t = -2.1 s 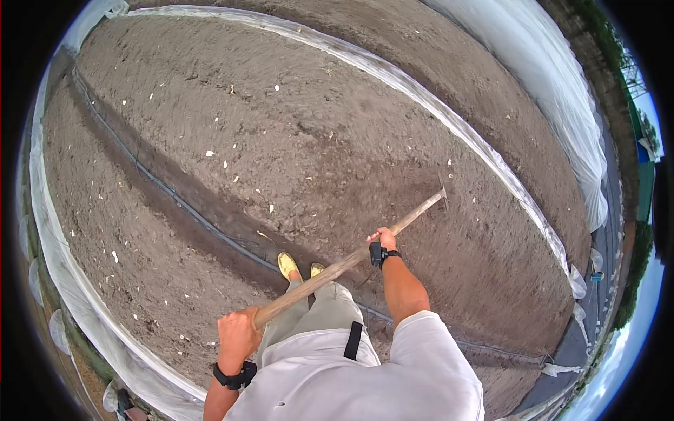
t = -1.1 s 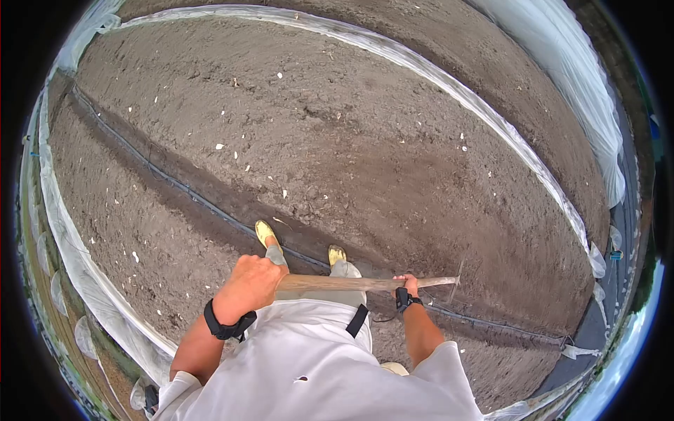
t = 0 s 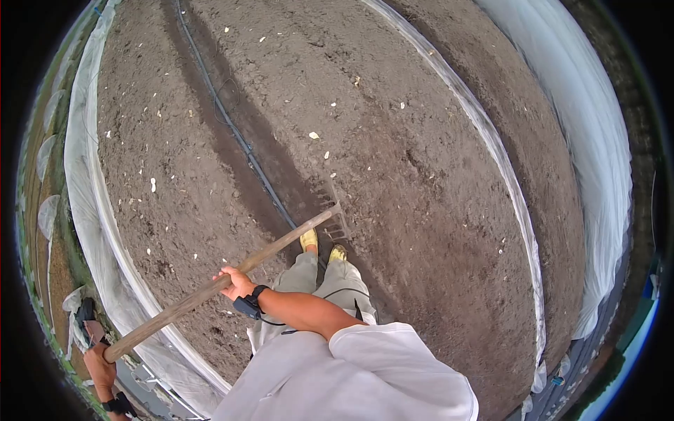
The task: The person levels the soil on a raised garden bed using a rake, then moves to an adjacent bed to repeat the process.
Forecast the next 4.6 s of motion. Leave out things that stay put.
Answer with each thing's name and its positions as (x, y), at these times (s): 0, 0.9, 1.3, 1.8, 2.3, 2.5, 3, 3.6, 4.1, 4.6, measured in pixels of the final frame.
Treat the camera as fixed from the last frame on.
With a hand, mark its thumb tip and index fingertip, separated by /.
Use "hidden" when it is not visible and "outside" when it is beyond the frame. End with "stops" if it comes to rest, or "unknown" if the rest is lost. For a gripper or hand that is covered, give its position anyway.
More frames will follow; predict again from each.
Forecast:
wooden-handled rake: (244, 267) (291, 231) (354, 267) (382, 293) (212, 128) (200, 150) (242, 175) (277, 146) (292, 167) (300, 190)
left hand: (112, 355)/(110, 352) (153, 331)/(150, 319) (211, 285)/(215, 275) (299, 253)/(307, 250) (66, 167)/(67, 156) (68, 219)/(67, 214) (118, 208)/(119, 206) (144, 165)/(145, 159) (143, 132)/(153, 122) (199, 104)/(208, 103)
right hand: (227, 266)/(228, 268) (292, 211)/(293, 215) (364, 251)/(364, 255) (395, 294)/(395, 295) (244, 130)/(244, 134) (214, 147)/(214, 152) (257, 174)/(258, 176) (310, 150)/(309, 152) (317, 175)/(316, 179) (345, 223)/(344, 225)

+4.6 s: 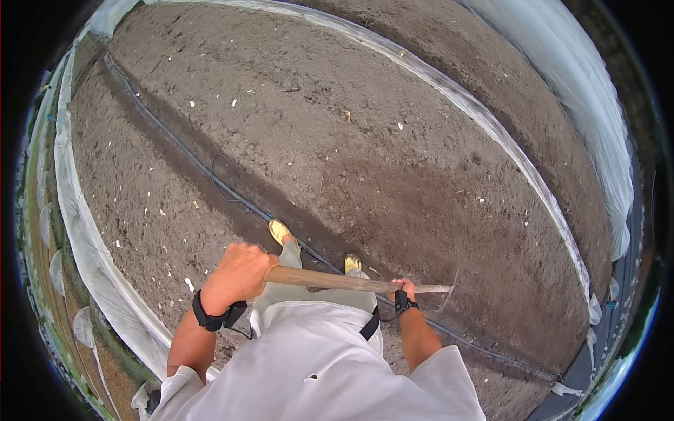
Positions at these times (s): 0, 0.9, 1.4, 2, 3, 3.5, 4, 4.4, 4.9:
wooden-handled rake: (369, 285) (186, 256) (292, 206) (197, 193) (211, 181) (145, 151) (184, 186) (217, 147) (161, 159)
left hand: (257, 273)/(264, 268) (106, 350)/(104, 348) (192, 270)/(192, 267) (79, 275)/(77, 266) (112, 153)/(116, 149) (68, 224)/(68, 221) (102, 253)/(102, 252) (136, 200)/(137, 197) (65, 216)/(65, 210)
right hand: (401, 277)/(401, 280) (192, 252)/(194, 253) (332, 187)/(331, 189) (217, 187)/(219, 190) (271, 200)/(271, 200) (171, 142)/(170, 145) (200, 182)/(202, 184) (265, 133)/(263, 135) (179, 156)/(180, 160)

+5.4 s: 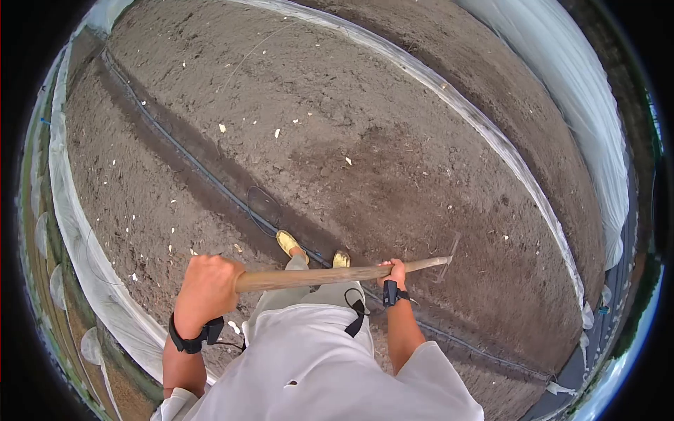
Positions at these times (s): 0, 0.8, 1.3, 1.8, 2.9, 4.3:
wooden-handled rake: (358, 274) (191, 253) (212, 255) (289, 207) (311, 219) (130, 210)
left hand: (229, 282)/(231, 277) (126, 371)/(120, 365) (139, 351)/(137, 349) (196, 274)/(196, 269) (192, 221)/(197, 215) (63, 279)/(62, 279)
right hand: (392, 258)/(392, 262) (210, 233)/(213, 236) (224, 245)/(225, 246) (338, 180)/(339, 185) (365, 217)/(365, 219) (138, 204)/(139, 206)

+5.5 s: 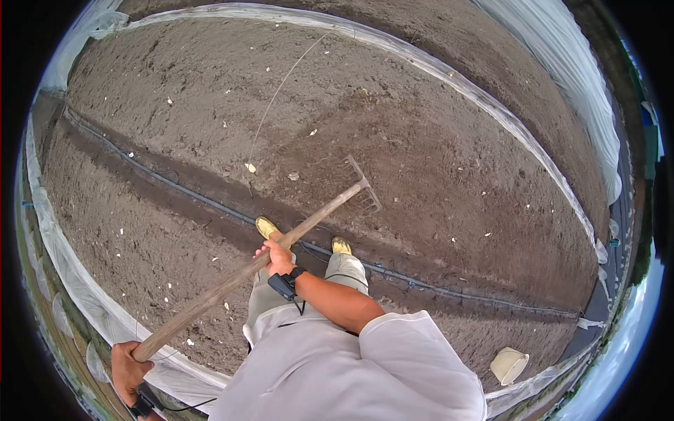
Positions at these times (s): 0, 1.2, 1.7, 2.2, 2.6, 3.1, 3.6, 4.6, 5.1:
wooden-handled rake: (261, 260) (189, 287) (222, 272) (216, 208) (175, 247) (228, 186) (134, 143) (127, 153) (128, 149)
left hand: (151, 366)/(144, 355) (155, 402)/(152, 400) (199, 387)/(197, 387) (170, 313)/(168, 312) (118, 356)/(114, 349) (133, 261)/(133, 255) (122, 271)/(121, 268) unknown
right hand: (267, 242)/(268, 246) (193, 275)/(196, 277) (224, 262)/(225, 263) (246, 174)/(246, 178) (189, 236)/(191, 238) (303, 144)/(302, 150) (137, 110)/(138, 115) (135, 126)/(135, 127) unknown

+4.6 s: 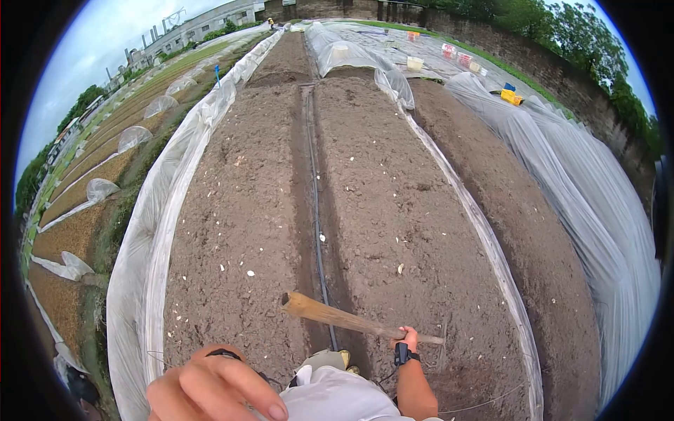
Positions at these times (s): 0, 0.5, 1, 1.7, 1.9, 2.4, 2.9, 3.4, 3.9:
wooden-handled rake: (374, 328) (372, 315) (371, 304) (363, 322) (359, 323) (393, 332) (413, 315) (410, 344) (358, 265)

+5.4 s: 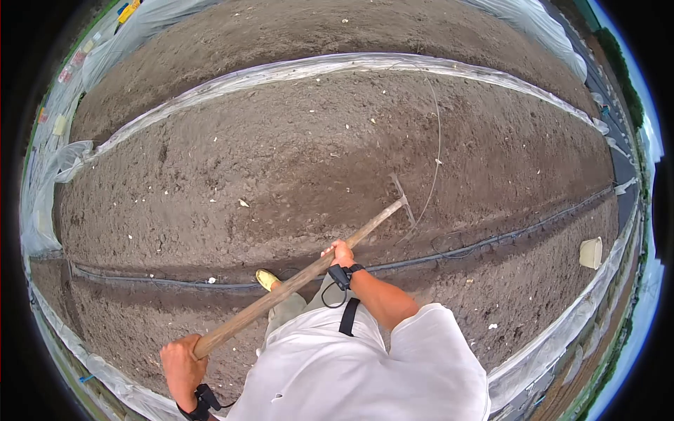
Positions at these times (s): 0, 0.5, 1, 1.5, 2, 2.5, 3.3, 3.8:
wooden-handled rake: (316, 268) (235, 283) (185, 285) (226, 297) (153, 313) (242, 283) (135, 291) (126, 303)
left hand: (202, 357)/(198, 349) (125, 344)/(123, 338) (91, 347)/(89, 340) (153, 371)/(149, 367) (121, 415)/(116, 408) (157, 339)/(156, 332) (92, 339)/(91, 334) (74, 330)/(72, 326)
right hand: (331, 244)/(332, 246) (271, 253)/(271, 259) (223, 252)/(223, 256) (262, 261)/(261, 264) (170, 293)/(171, 294) (296, 243)/(297, 247) (173, 266)/(174, 270) (172, 283)/(172, 285)

